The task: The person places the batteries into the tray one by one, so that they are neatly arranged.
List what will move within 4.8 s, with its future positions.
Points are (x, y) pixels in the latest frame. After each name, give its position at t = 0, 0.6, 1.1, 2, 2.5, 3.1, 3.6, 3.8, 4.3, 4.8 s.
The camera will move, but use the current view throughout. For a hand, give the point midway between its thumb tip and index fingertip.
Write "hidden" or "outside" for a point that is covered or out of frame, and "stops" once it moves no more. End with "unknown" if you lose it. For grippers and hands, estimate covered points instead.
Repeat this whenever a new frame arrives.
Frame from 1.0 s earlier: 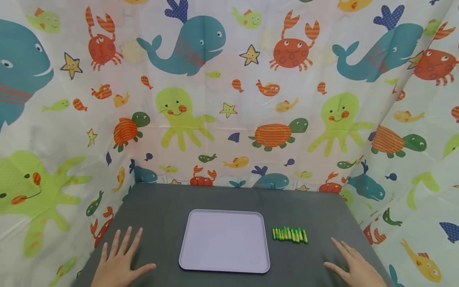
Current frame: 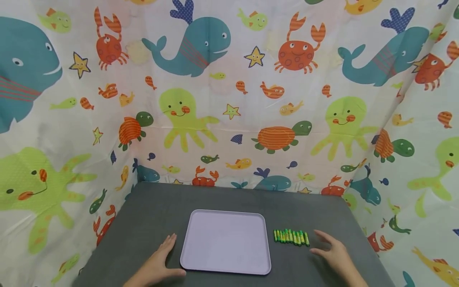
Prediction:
green and yellow battery: (306, 238) (306, 238) (306, 238) (307, 239) (306, 239) (306, 237) (294, 228) (289, 226) (271, 221) (259, 222)
left hand: (183, 248) (189, 253) stops
right hand: (312, 239) (304, 239) (303, 238) (303, 238) (306, 239) (305, 235) (293, 227) (288, 224) (270, 220) (258, 221)

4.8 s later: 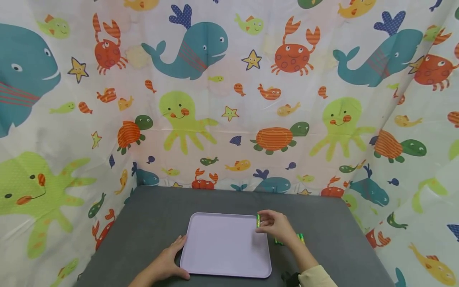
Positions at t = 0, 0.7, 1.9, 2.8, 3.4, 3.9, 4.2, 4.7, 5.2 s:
green and yellow battery: (258, 221) (240, 222) (210, 229) (202, 231) stops
right hand: (257, 220) (240, 222) (211, 230) (204, 232) (207, 227) (212, 224) (219, 221) (230, 218) (244, 219)

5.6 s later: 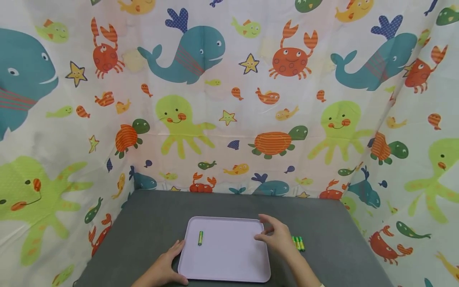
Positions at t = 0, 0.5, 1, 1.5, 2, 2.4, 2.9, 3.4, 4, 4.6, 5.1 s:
green and yellow battery: (301, 243) (301, 243) (301, 243) (301, 243) (301, 243) (304, 246) (301, 239) (289, 232) (272, 231) (251, 228) (236, 226)
right hand: (258, 225) (279, 227) (296, 234) (303, 243) (303, 244) (304, 245) (300, 238) (289, 231) (273, 229) (252, 227) (237, 226)

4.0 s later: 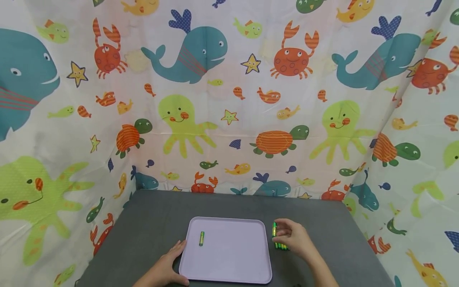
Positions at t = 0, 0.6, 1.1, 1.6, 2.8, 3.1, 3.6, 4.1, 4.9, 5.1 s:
green and yellow battery: (274, 230) (253, 226) (238, 224) (223, 228) (206, 235) stops
right hand: (275, 228) (254, 225) (239, 225) (223, 228) (209, 234) (208, 236) (209, 233) (220, 225) (239, 218) (246, 218)

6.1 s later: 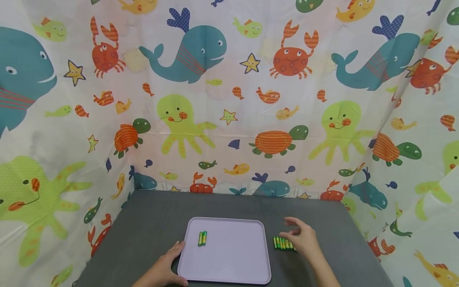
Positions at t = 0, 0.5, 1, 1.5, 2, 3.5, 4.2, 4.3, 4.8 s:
green and yellow battery: (298, 245) (298, 245) (298, 245) (298, 245) (298, 245) (287, 232) (265, 225) (262, 224) (242, 226)
right hand: (283, 224) (297, 233) (303, 243) (303, 244) (299, 244) (286, 230) (265, 223) (262, 222) (243, 225)

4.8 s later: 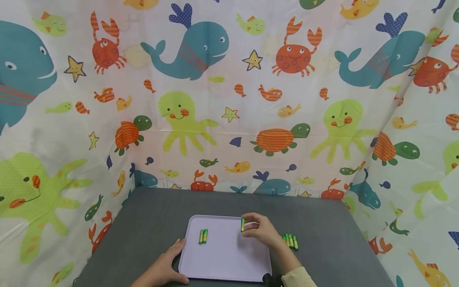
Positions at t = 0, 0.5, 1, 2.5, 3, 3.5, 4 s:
green and yellow battery: (242, 225) (225, 226) (213, 232) (209, 236) stops
right hand: (244, 224) (227, 226) (216, 231) (219, 230) (231, 228) (248, 225) (269, 227)

